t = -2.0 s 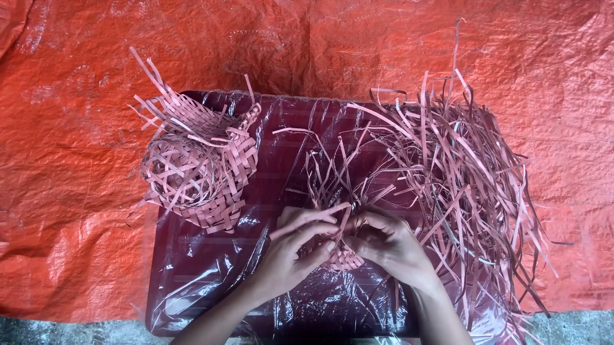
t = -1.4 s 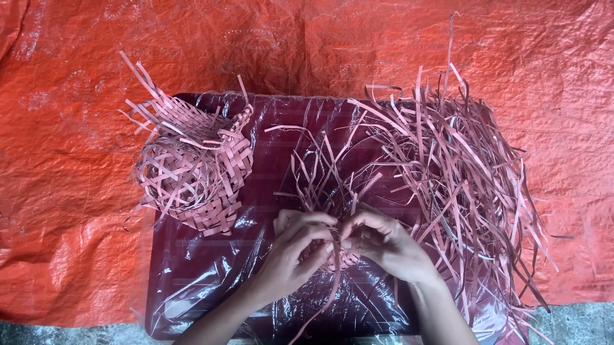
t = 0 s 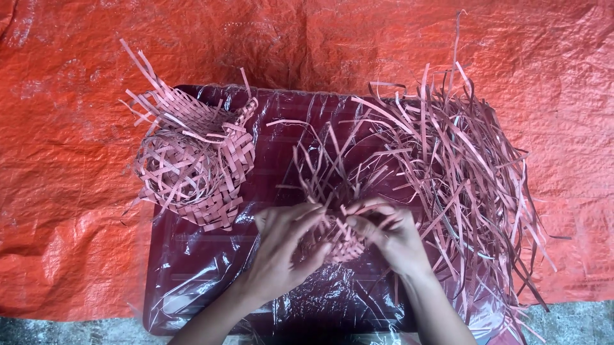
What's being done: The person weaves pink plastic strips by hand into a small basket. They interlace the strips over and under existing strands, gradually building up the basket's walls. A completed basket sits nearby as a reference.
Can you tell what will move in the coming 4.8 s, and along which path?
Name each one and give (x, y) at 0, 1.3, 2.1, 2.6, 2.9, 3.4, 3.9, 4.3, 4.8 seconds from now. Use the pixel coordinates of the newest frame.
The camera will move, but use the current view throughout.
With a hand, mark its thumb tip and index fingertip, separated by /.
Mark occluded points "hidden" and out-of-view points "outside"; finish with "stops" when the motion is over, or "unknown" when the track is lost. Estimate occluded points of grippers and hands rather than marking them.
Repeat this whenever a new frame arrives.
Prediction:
left hand: (329, 249)/(317, 213) (330, 242)/(329, 229) (326, 235)/(326, 225) (324, 233)/(328, 219) (325, 234)/(325, 221) (327, 236)/(329, 218) (335, 242)/(332, 228) (334, 242)/(328, 223) (329, 239)/(325, 217)
right hand: (354, 226)/(349, 215) (334, 235)/(339, 210) (342, 241)/(336, 240) (343, 237)/(341, 217) (343, 237)/(339, 218) (337, 233)/(338, 218) (344, 239)/(345, 226) (347, 233)/(342, 223) (347, 233)/(349, 214)

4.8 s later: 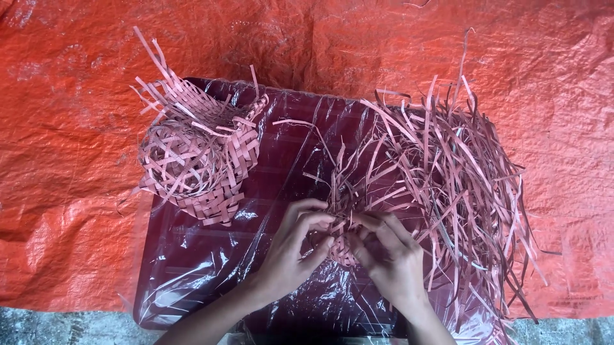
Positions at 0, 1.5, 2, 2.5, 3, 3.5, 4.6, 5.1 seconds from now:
small partly woven pink basket: (342, 240) (333, 249) (335, 247) (335, 246) (331, 239) (326, 237) (326, 233) (330, 233)
left hand: (332, 241)/(330, 219) (323, 257)/(327, 245) (327, 252)/(327, 250) (325, 254)/(324, 259) (330, 246)/(324, 243) (322, 241)/(317, 232) (320, 239)/(316, 231) (324, 243)/(323, 237)
right hand: (350, 236)/(354, 218) (343, 248)/(340, 241) (348, 244)/(353, 231) (349, 248)/(337, 243) (343, 246)/(335, 229) (337, 247)/(336, 225) (340, 240)/(330, 224) (340, 237)/(336, 232)

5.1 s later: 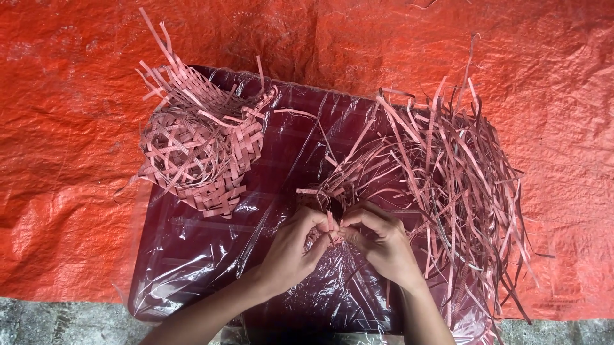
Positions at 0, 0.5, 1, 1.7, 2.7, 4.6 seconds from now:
small partly woven pink basket: (335, 228) (344, 229) (330, 224) (348, 218) (262, 288) (333, 238)
left hand: (328, 238)/(328, 231) (322, 233)/(309, 198) (338, 249)/(306, 178) (318, 214)/(308, 183) (264, 331)/(298, 296) (328, 243)/(330, 188)
right hand: (345, 232)/(341, 227) (368, 230)/(368, 215) (365, 222)/(381, 187) (381, 212)/(388, 185) (399, 200)/(405, 181) (412, 274)/(430, 266)

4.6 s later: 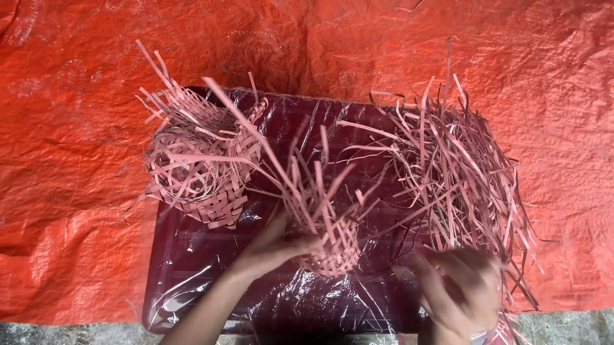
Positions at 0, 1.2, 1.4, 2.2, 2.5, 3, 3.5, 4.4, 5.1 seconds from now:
small partly woven pink basket: (326, 241) (338, 229) (341, 231) (343, 230) (337, 232) (332, 236) (335, 248) (330, 233) (329, 237)
left hand: (320, 246)/(321, 193) (323, 227)/(313, 189) (324, 228)/(313, 191) (328, 229)/(281, 179) (318, 231)/(293, 222) (316, 229)/(317, 218) (324, 238)/(326, 231) (305, 221)/(305, 213) (300, 222)/(300, 213)
right hand: (402, 270)/(417, 261) (371, 222)/(370, 212) (372, 219)/(371, 208) (357, 224)/(357, 212) (349, 226)/(351, 212) (362, 229)/(362, 220) (337, 240)/(347, 221) (365, 227)/(373, 218) (377, 217)/(380, 217)

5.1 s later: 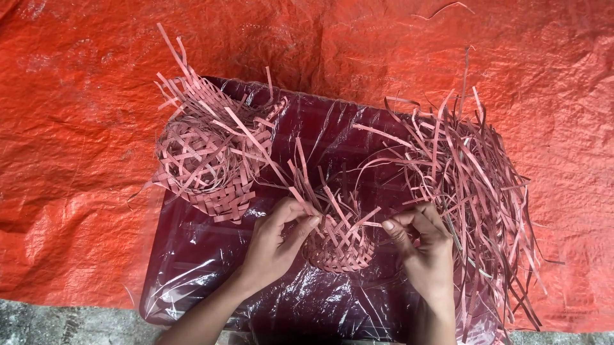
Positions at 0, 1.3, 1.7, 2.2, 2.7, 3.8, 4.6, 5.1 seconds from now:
small partly woven pink basket: (340, 241) (341, 242) (341, 244) (340, 236) (338, 237) (347, 233) (353, 236) (352, 242)
left hand: (313, 224)/(313, 215) (336, 245)/(332, 217) (333, 248)/(332, 227) (332, 241)/(324, 235) (333, 241)/(326, 215) (334, 241)/(332, 217) (352, 279)/(341, 212) (327, 264)/(344, 224)
right hand: (389, 225)/(391, 225) (366, 233)/(369, 228) (359, 236)/(364, 228) (362, 229)/(366, 222) (369, 233)/(366, 219) (370, 231)/(377, 213) (379, 229)/(376, 231) (378, 238)/(373, 235)

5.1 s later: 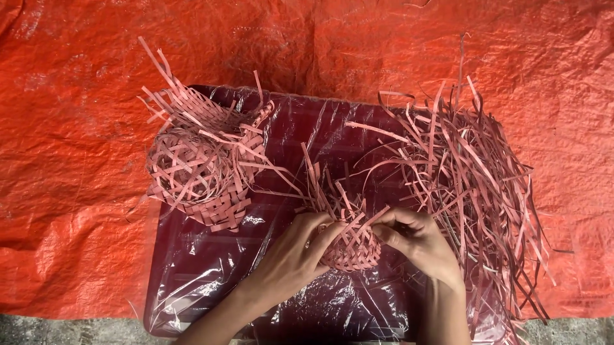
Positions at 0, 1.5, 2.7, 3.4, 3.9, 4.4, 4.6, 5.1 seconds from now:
small partly woven pink basket: (349, 242) (358, 264) (354, 259) stops
left hand: (326, 265)/(339, 225) (336, 267)/(354, 244) (356, 300)/(350, 239) (333, 247)/(333, 234) (329, 239)/(328, 232) (332, 244)/(330, 228) (342, 250)/(320, 236) (350, 260)/(332, 230)
right hand: (376, 238)/(370, 234) (363, 243)/(363, 229) (354, 242)/(347, 234) (359, 242)/(349, 240) (364, 250)/(371, 217) (357, 248)/(355, 234) (361, 248)/(358, 236) (351, 247)/(355, 236)

